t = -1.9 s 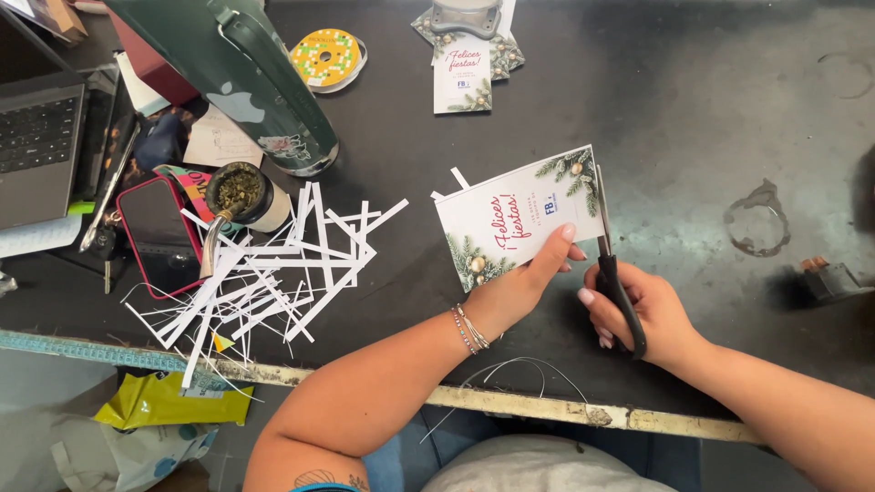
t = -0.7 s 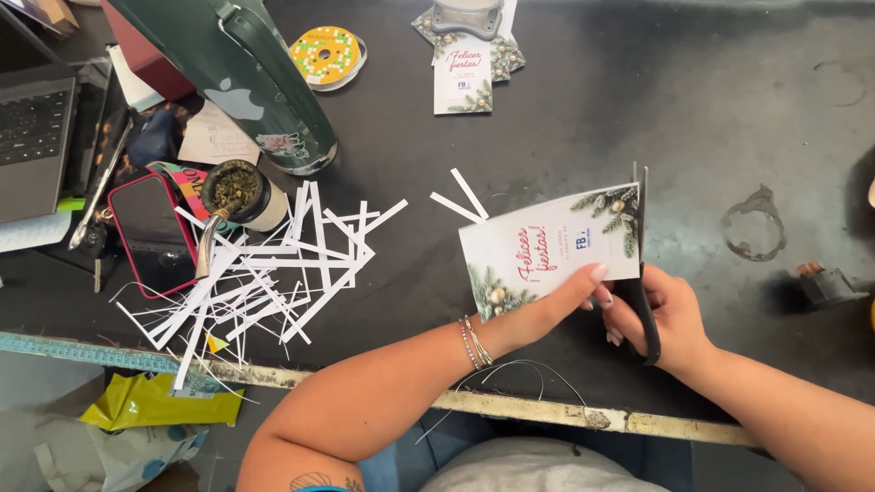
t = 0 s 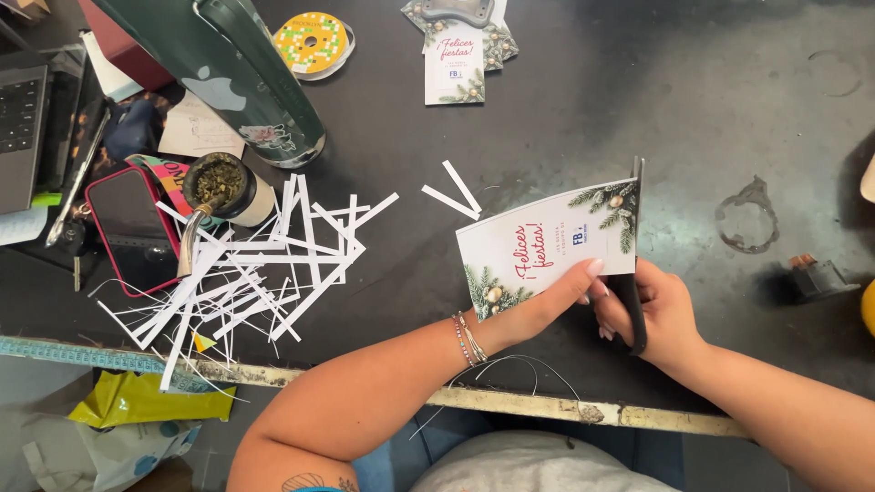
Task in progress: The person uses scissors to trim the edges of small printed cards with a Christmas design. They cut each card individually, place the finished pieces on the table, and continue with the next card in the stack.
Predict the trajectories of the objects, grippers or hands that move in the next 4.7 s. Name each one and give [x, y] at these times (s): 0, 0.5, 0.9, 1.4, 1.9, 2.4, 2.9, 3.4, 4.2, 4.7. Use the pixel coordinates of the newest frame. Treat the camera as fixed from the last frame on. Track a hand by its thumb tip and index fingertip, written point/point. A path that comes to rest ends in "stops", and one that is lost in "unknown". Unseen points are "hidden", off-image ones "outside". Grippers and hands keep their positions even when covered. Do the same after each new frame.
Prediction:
Christmas greeting card: [548, 246] [560, 241] [601, 196] [531, 150] [526, 148] [532, 149] stops
black-handled scissors: [632, 267] [717, 202] [700, 220] [614, 261] [615, 261] [616, 259] [618, 259] stops
left hand: [614, 275]/[619, 295] [593, 289]/[574, 301] [577, 237]/[552, 184] [543, 213]/[529, 167] [541, 210]/[524, 167] [545, 213]/[527, 170] [551, 214]/[540, 171] stops
right hand: [593, 289]/[598, 296] [663, 237]/[663, 224] [622, 264]/[653, 244] [592, 315]/[594, 288] [597, 308]/[594, 286] [600, 306]/[593, 281] [598, 306]/[593, 285] [595, 294]/[592, 286] stops

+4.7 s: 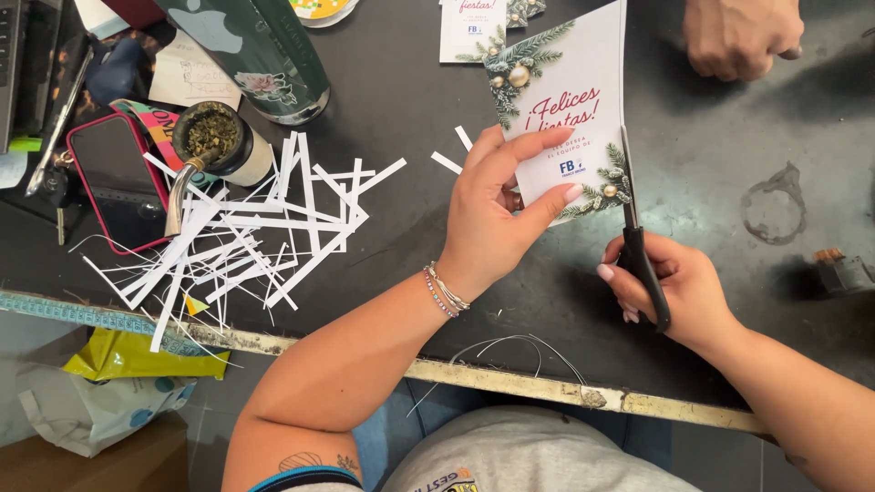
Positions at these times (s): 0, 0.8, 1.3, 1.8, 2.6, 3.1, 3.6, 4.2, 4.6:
Christmas greeting card: [562, 115] [596, 150] [595, 150] [592, 149] [618, 178] [615, 178] [622, 176] [634, 189] [629, 192]
black-handled scissors: [633, 232] [655, 236] [654, 237] [652, 236] [674, 228] [671, 225] [664, 224] [672, 220] [669, 211]
left hand: [574, 189]/[564, 134] [598, 224]/[594, 167] [596, 222]/[596, 166] [598, 222]/[594, 166] [612, 249]/[614, 193] [609, 248]/[613, 192] [612, 246]/[615, 191] [618, 259]/[622, 201] [614, 257]/[619, 197]
right hand: [604, 271]/[610, 270] [618, 266]/[618, 262] [617, 264]/[618, 263] [613, 262]/[619, 263] [628, 262]/[642, 260] [627, 265]/[638, 259] [625, 268]/[627, 249] [625, 267]/[628, 231] [631, 265]/[626, 229]

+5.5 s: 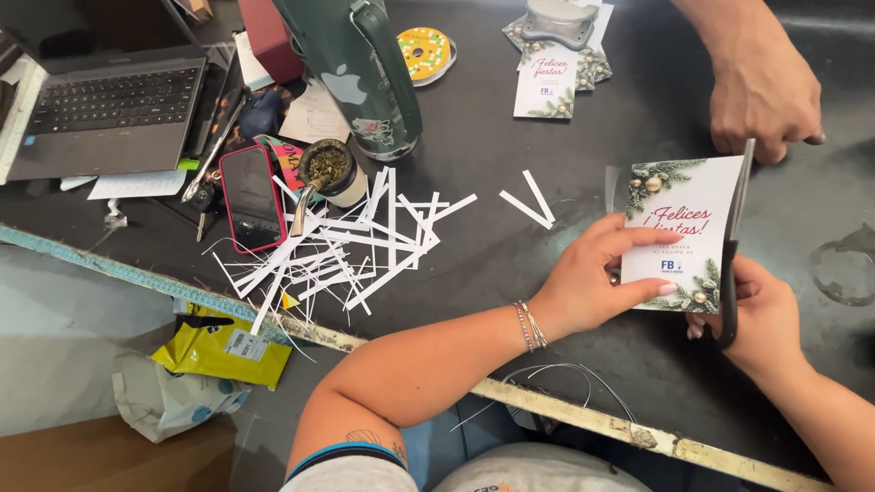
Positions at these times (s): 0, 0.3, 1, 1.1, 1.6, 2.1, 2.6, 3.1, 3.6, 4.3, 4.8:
Christmas greeting card: [680, 232] [627, 188] [545, 148] [549, 148] [553, 83] [571, 81] [569, 89] stops
black-handled scissors: [731, 247] [713, 297] [675, 261] [676, 257] [675, 257] [678, 261] [676, 261] [682, 256] [686, 255] [690, 253] [661, 270]
pile of white paper trimmings: [339, 249] [339, 249] [339, 249] [339, 249] [339, 249] [339, 249] [339, 249] [339, 249] [353, 256] [360, 251] [366, 259]
pair of white paper strips: [532, 204] [532, 204] [532, 204] [532, 204] [532, 204] [532, 204] [523, 198] [439, 222] [439, 222] hidden hidden
thin curled paper slivers: [566, 374] [566, 374] [566, 374] [566, 374] [566, 374] [566, 374] [566, 374] [620, 413] [447, 304] [415, 394] [415, 394]
left hand: [667, 290]/[675, 237] [632, 241]/[626, 195] [526, 166]/[517, 132] [531, 155]/[510, 120] [537, 86]/[521, 74] [554, 65]/[540, 58] [588, 289]/[585, 224] outside/[648, 411] [450, 325]/[433, 265] [392, 288]/[347, 248] [373, 298]/[352, 268]
right hand: [687, 300]/[690, 280] [685, 305]/[694, 285] [664, 296]/[665, 289] [668, 297]/[667, 289] [676, 299]/[677, 282] [672, 297]/[674, 289] [668, 297]/[669, 284] [673, 301]/[672, 292] [676, 304]/[674, 296] [674, 308]/[672, 300] [660, 327]/[660, 296]

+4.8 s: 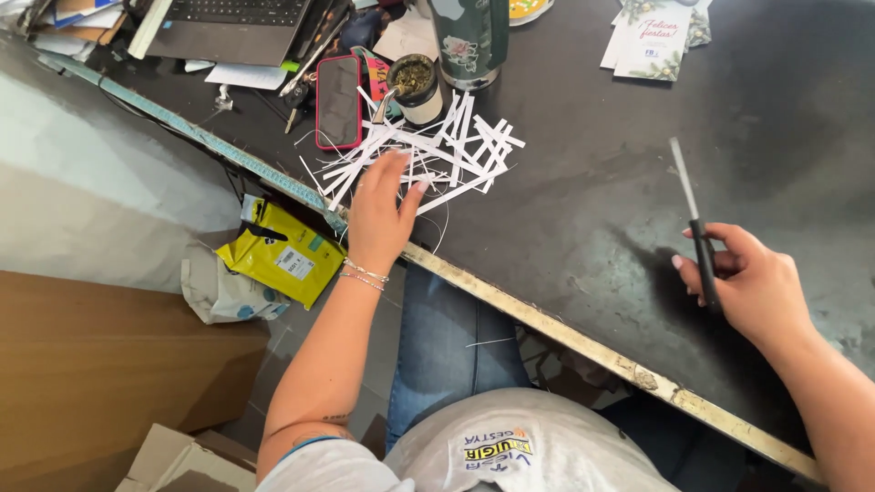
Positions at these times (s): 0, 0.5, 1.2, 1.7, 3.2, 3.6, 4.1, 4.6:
black-handled scissors: [697, 228] [662, 246] [611, 247] stops
gray metal hole punch: outside outside outside outside outside outside [725, 78] [688, 174]
left hand: [421, 183]/[409, 155] [535, 331]/[549, 321] [450, 298]/[442, 286] [460, 309]/[417, 356] outside outside [713, 35]/[740, 39] [658, 110]/[675, 24]
right hand: [679, 267]/[687, 241] [668, 284]/[678, 250] [682, 265]/[675, 241] [666, 273]/[681, 237] [708, 245]/[700, 247] [708, 246]/[700, 248] [706, 249]/[704, 246] [710, 248]/[706, 242]

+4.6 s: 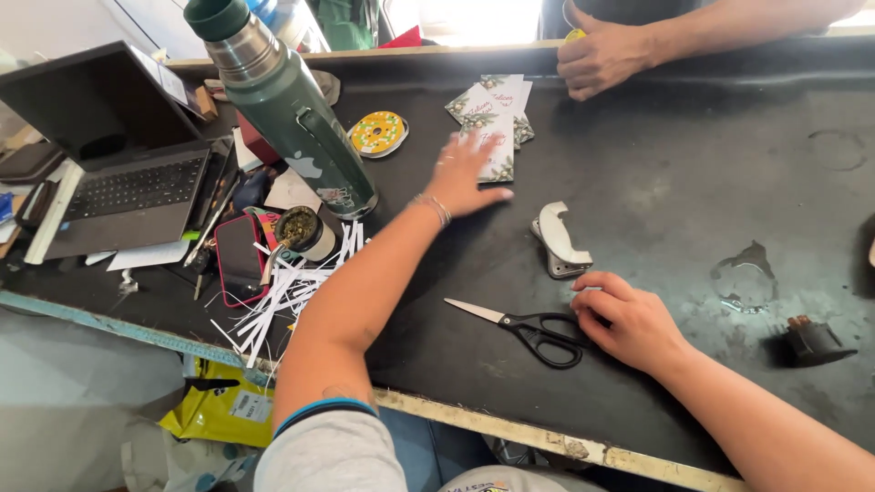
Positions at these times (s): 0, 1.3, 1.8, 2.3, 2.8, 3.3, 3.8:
stack of Christmas cards: [491, 112] [523, 120] [526, 117] [507, 103] [430, 228] [421, 283] [425, 262]
left hand: [512, 200]/[500, 135] [531, 110]/[481, 66] [536, 109]/[477, 61] [513, 74]/[461, 56] [438, 240]/[420, 219] [452, 293]/[453, 279] [456, 280]/[462, 269]
right hand: [584, 310]/[577, 307] [587, 304]/[582, 306] [583, 304]/[580, 303] [585, 306]/[580, 306] [577, 288]/[574, 275] [489, 161]/[495, 128] [473, 150]/[479, 90]

